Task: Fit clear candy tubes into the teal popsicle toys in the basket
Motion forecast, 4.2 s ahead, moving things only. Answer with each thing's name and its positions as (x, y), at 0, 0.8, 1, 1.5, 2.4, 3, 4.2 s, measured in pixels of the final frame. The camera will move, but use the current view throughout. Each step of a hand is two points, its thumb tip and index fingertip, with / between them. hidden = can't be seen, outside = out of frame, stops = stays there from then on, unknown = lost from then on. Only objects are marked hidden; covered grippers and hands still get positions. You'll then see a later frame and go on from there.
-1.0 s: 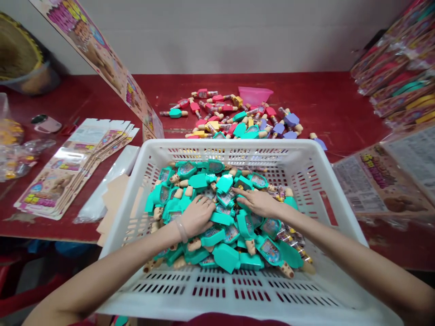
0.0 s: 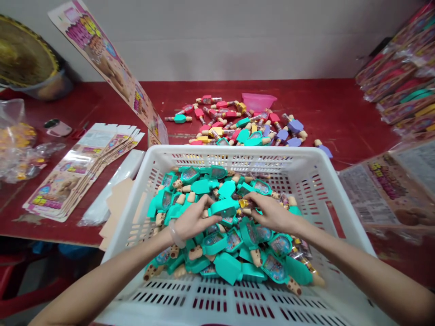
teal popsicle toy: (224, 208) (232, 246) (234, 248) (235, 233) (235, 251) (214, 161) hidden
clear candy tube: (246, 207) (249, 218) (249, 221) (251, 228) (242, 182) (234, 142) hidden
left hand: (222, 217)/(214, 210) (240, 258)/(230, 255) (240, 255)/(232, 256) (225, 241)/(230, 226) (237, 264)/(227, 248) (216, 169)/(209, 175) (234, 180)/(221, 170)
right hand: (251, 209)/(243, 203) (254, 241)/(251, 241) (255, 244)/(251, 240) (255, 233)/(253, 232) (254, 255)/(256, 255) (272, 186)/(273, 182) (247, 178)/(251, 176)

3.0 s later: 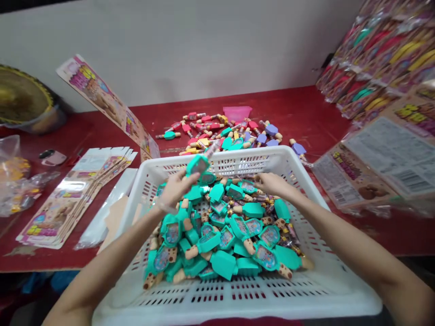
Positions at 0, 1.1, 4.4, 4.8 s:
teal popsicle toy: hidden (205, 171) (193, 163) (193, 161)
left hand: (200, 173)/(195, 180) (211, 178)/(202, 173) (189, 145)/(196, 150) (187, 144)/(191, 148)
right hand: (255, 184)/(256, 181) (234, 180)/(238, 178) unknown

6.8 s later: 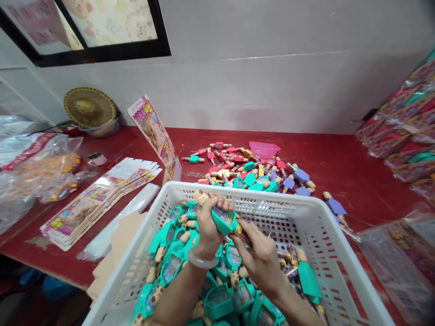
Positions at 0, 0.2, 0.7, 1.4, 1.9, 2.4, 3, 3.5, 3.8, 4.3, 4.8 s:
teal popsicle toy: (223, 219) (224, 220) (216, 214) (214, 223) (215, 230) (217, 229) (214, 222) (209, 216) stops
clear candy tube: (243, 236) (242, 239) (239, 233) (235, 248) (231, 262) (233, 253) (236, 247) (237, 229) (238, 226) stops
left hand: (220, 196)/(216, 203) (222, 198)/(217, 203) (214, 194)/(210, 201) (212, 201)/(209, 204) (214, 208)/(212, 209) (217, 209)/(213, 210) (211, 202)/(207, 205) (203, 196)/(200, 203) (200, 195)/(197, 204) stops
right hand: (235, 236)/(234, 221) (234, 238)/(233, 223) (230, 234)/(231, 231) (232, 234)/(220, 251) (229, 241)/(220, 263) (229, 237)/(223, 254) (230, 230)/(222, 243) (236, 234)/(237, 223) (240, 231)/(238, 225) (244, 229)/(242, 232) (242, 232)/(240, 226)

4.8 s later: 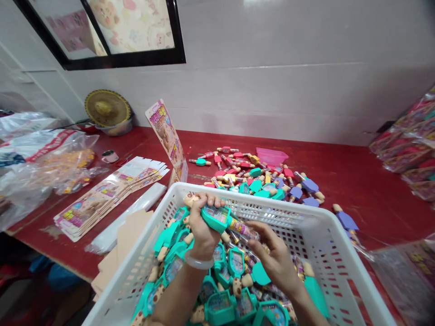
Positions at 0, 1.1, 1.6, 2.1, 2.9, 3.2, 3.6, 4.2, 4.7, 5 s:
teal popsicle toy: (216, 217) (217, 217) (218, 217) (217, 217) (218, 217) (219, 218) (220, 218) (226, 212) (224, 216) (227, 212)
clear candy tube: (245, 230) (246, 231) (246, 232) (246, 231) (246, 232) (248, 234) (247, 233) (256, 228) (250, 236) (256, 228)
left hand: (209, 197)/(205, 205) (210, 195)/(207, 204) (210, 196)/(208, 204) (210, 197)/(207, 205) (212, 197)/(209, 205) (213, 197)/(210, 205) (213, 197)/(210, 205) (208, 192)/(207, 197) (214, 192)/(215, 202) (214, 191)/(218, 193)
right hand: (248, 237)/(246, 231) (246, 242)/(247, 228) (246, 239)/(247, 229) (246, 240)/(247, 229) (247, 240)/(247, 232) (246, 238)/(248, 230) (246, 240)/(246, 235) (253, 233)/(255, 231) (250, 233)/(250, 240) (252, 232)/(254, 226)

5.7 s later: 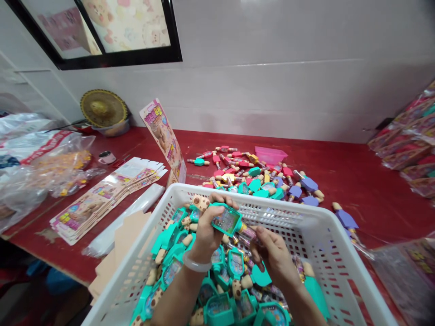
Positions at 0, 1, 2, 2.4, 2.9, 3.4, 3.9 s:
teal popsicle toy: (225, 219) (231, 212) (227, 214) (227, 214) (233, 185) hidden hidden
clear candy tube: (252, 235) (258, 234) (257, 228) (253, 232) (264, 199) hidden hidden
teal popsicle toy: (236, 264) (236, 264) (236, 264) (236, 264) (236, 264) (227, 254) (225, 238)
left hand: (224, 206)/(221, 202) (227, 198)/(223, 193) (218, 193)/(218, 193) (219, 193)/(219, 197) (222, 167)/(227, 168) (221, 266)/(220, 257) (215, 255)/(222, 227)
right hand: (256, 229)/(244, 230) (262, 232)/(258, 245) (259, 233)/(257, 229) (257, 233)/(252, 236) (273, 204)/(263, 187) (265, 254)/(249, 244) (257, 246)/(249, 239)

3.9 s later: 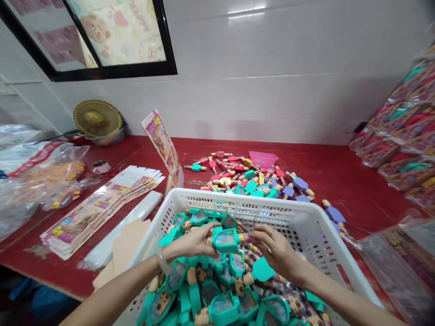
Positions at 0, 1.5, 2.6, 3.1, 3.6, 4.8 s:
teal popsicle toy: (225, 239) (225, 251) (228, 251) (230, 258) stops
clear candy tube: (249, 237) (249, 246) (250, 256) (249, 263) (247, 264) hidden
left hand: (217, 255)/(222, 229) (220, 264)/(220, 256) (212, 252)/(226, 237) (214, 250)/(228, 238) (214, 254)/(232, 240) (211, 254)/(233, 243)
right hand: (255, 242)/(247, 236) (253, 249)/(247, 244) (248, 252)/(251, 266) (245, 261)/(249, 275) stops

